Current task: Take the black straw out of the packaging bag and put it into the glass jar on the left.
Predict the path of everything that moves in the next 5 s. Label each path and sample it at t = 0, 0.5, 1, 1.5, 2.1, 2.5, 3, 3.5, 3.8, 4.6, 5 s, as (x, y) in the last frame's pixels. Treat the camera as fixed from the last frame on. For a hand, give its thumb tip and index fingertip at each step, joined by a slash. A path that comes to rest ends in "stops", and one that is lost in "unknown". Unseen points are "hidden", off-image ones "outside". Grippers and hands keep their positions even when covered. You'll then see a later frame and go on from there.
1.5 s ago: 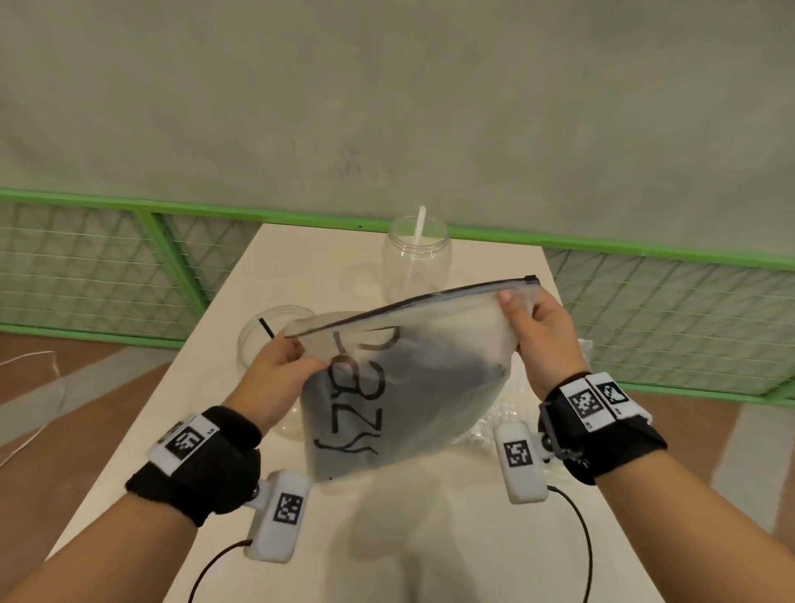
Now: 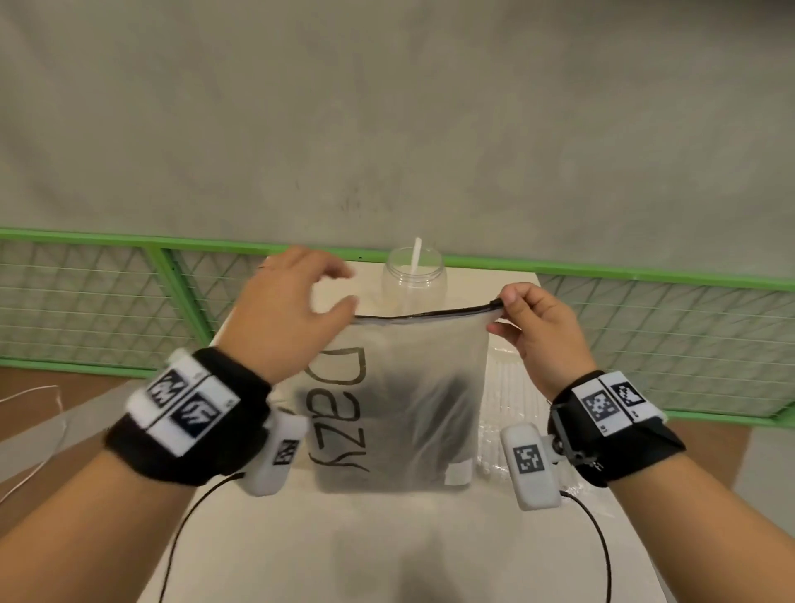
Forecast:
frosted Dazy zip bag of black straws: (397, 400) (407, 403) (415, 397) (424, 404) (414, 433) (419, 440) (412, 441) (405, 421) (414, 451) stops
left hand: (359, 297)/(355, 277) (488, 299)/(473, 294) (307, 314)/(302, 313) (398, 340)/(392, 331) (418, 378)/(402, 368) (370, 369)/(361, 359) (368, 352)/(380, 372) (344, 350)/(351, 363) (352, 388)/(364, 391) (409, 409)/(402, 374) (409, 392)/(412, 379)
right hand: (503, 292)/(498, 300) (498, 292)/(495, 300) (536, 280)/(529, 290) (524, 275)/(518, 287) (475, 388)/(459, 383) (464, 404)/(457, 393) (443, 463)/(433, 364) (448, 417)/(424, 358) (435, 460)/(417, 383) (445, 448)/(428, 388) (424, 477)/(422, 391)

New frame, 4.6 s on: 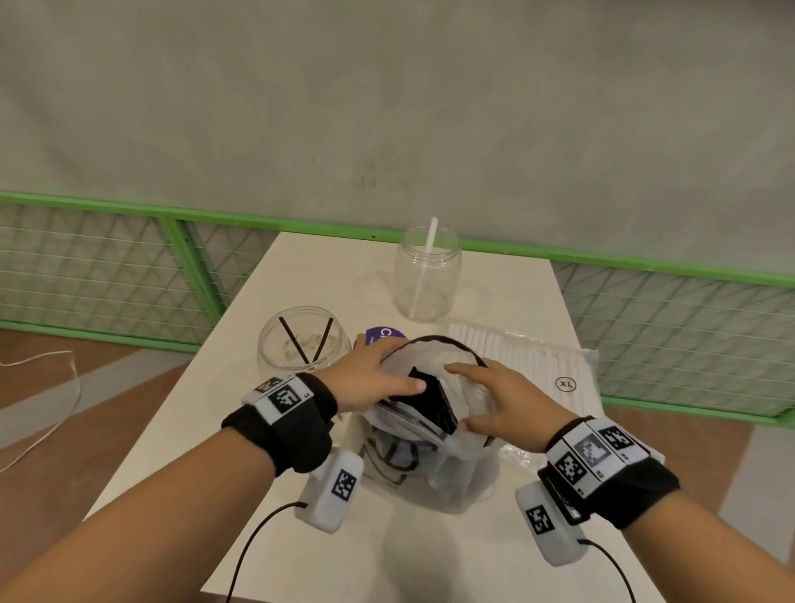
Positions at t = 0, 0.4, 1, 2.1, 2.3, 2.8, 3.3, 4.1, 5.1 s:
left hand: (426, 381)/(418, 348) (425, 365)/(427, 354) (419, 375)/(427, 373) (415, 371)/(405, 348) (407, 413)/(398, 386) (368, 417)/(377, 408) (375, 422)/(383, 407) (387, 430)/(375, 424) (380, 416)/(380, 407)
right hand: (458, 421)/(443, 363) (438, 445)/(438, 364) (429, 473)/(430, 382) (439, 441)/(451, 395) (439, 437)/(452, 391) (440, 435)/(450, 390) (421, 440)/(426, 398) (436, 446)/(441, 445) (398, 432)/(409, 356)

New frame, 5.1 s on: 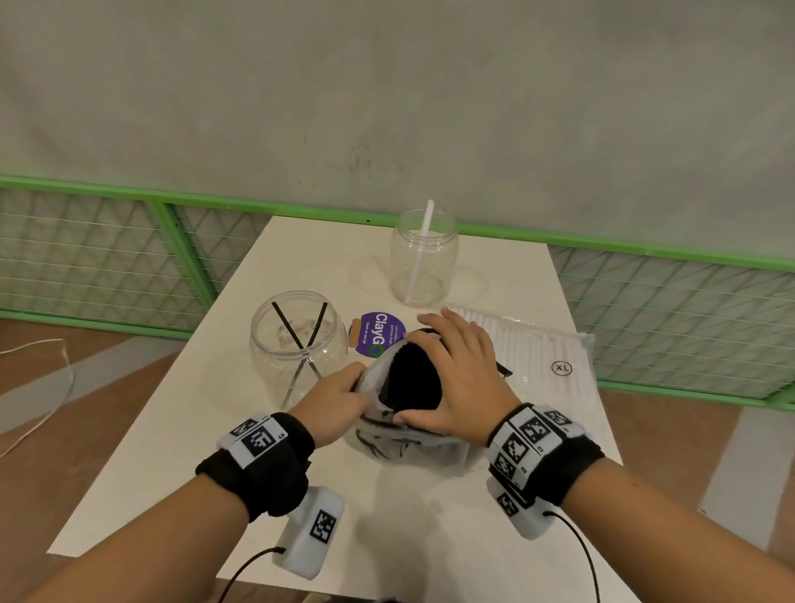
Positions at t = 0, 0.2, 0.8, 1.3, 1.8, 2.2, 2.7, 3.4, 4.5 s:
frosted Dazy zip bag of black straws: (412, 404) (411, 414) (431, 417) (418, 402) (415, 422) (412, 425) (396, 417) (387, 408) (358, 424)
left hand: (376, 401)/(376, 392) (372, 372)/(375, 382) (436, 437)/(426, 333) (413, 401)/(408, 329) (413, 426)/(426, 349) (413, 424)/(415, 347) (370, 380)/(382, 352) (355, 392)/(363, 331) (339, 397)/(342, 340)
right hand: (394, 417)/(406, 341) (393, 407)/(397, 342) (413, 424)/(425, 327) (443, 408)/(449, 372) (441, 414)/(441, 395) (401, 425)/(414, 359) (403, 417)/(406, 377) (402, 415)/(408, 386) (371, 415)/(385, 375)

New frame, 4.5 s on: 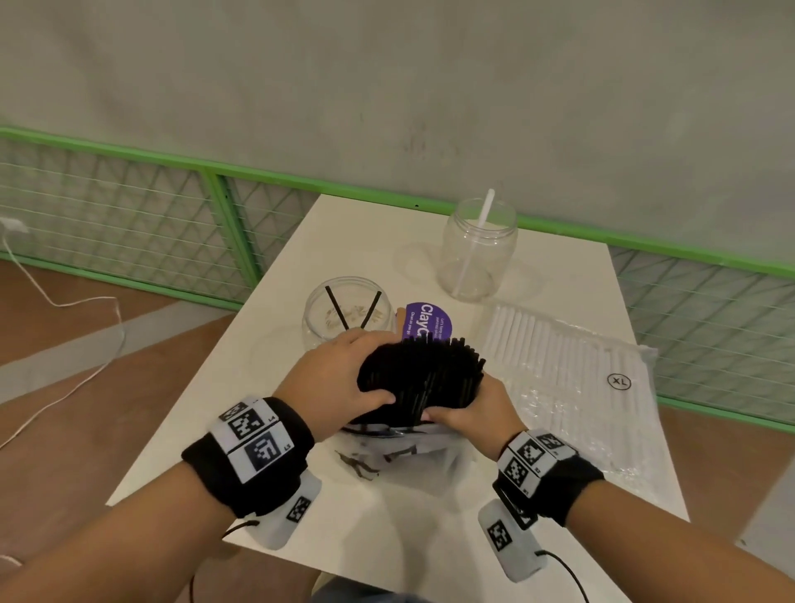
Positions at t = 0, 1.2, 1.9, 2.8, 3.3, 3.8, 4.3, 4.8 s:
frosted Dazy zip bag of black straws: (410, 423) (356, 420) (355, 421) (346, 425) (287, 410) (299, 413) (303, 405) (308, 406)
bundle of black straws: hidden (448, 267) (390, 290) (359, 306) stops
bundle of black straws: hidden hidden hidden hidden hidden hidden (355, 364) (371, 302)
left hand: (395, 395)/(401, 335) (347, 393)/(353, 347) (342, 393)/(350, 348) (332, 380)/(347, 345) (268, 347)/(265, 300) (277, 416)/(273, 377) (280, 409)/(273, 353) (282, 406)/(277, 350)
right hand: (422, 414)/(439, 374) (425, 237)/(426, 237) (362, 281)/(370, 283) (366, 401)/(367, 366) (324, 368)/(328, 344) (329, 392)/(336, 346) (322, 364)/(327, 345) (361, 270)/(356, 264)

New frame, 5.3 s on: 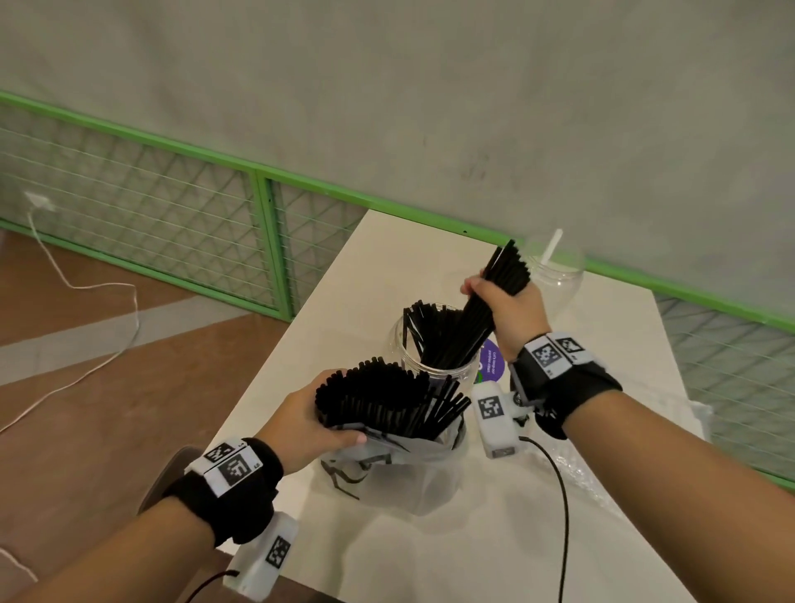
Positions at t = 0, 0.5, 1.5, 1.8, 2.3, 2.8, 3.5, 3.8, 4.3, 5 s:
bundle of black straws: (482, 311) (452, 338) hidden hidden hidden hidden hidden hidden hidden hidden
left hand: (364, 439)/(359, 379) (360, 437)/(356, 379) (362, 436)/(357, 378) (360, 437)/(356, 382) (360, 434)/(355, 377) (356, 434)/(353, 380) (357, 431)/(353, 377) (358, 432)/(353, 387) (359, 437)/(354, 390) (355, 437)/(351, 395)
right hand: (469, 280)/(470, 278) (446, 321)/(482, 285) (447, 288)/(436, 278) (450, 324)/(431, 316) (434, 331)/(425, 312) (449, 306)/(438, 283) (425, 303)/(418, 281) (455, 374)/(471, 404) (389, 423)/(407, 391) (533, 211)/(536, 207)

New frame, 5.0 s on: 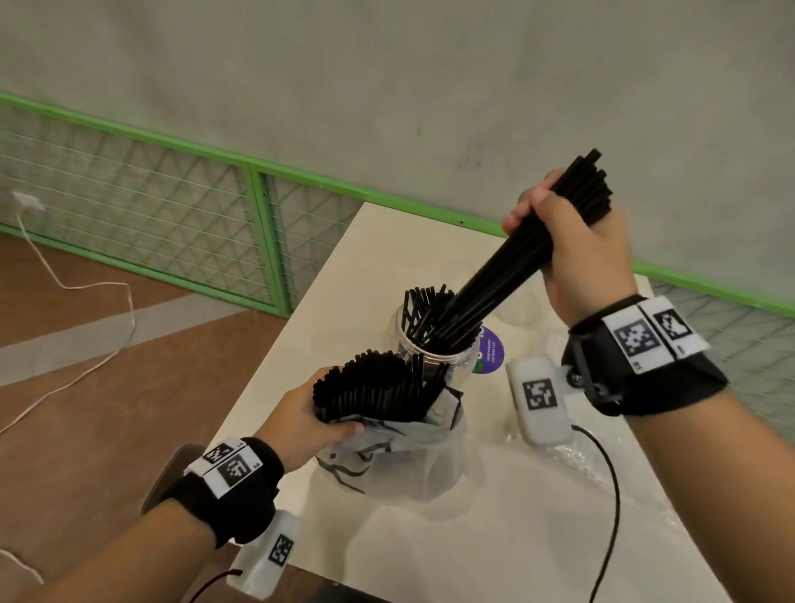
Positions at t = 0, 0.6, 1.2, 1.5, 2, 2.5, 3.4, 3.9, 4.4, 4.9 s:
bundle of black straws: (519, 259) (448, 304) (443, 312) hidden hidden hidden hidden hidden hidden hidden
bundle of black straws: hidden hidden hidden hidden hidden hidden hidden hidden (449, 380) (514, 248)
right hand: (533, 195)/(537, 192) (437, 272)/(440, 271) (425, 294)/(449, 272) (438, 285)/(455, 256) (439, 325)/(429, 287) (437, 385)/(444, 370) (415, 399)/(429, 365) (393, 413)/(409, 374) (426, 358)/(441, 362) (524, 186)/(541, 192)

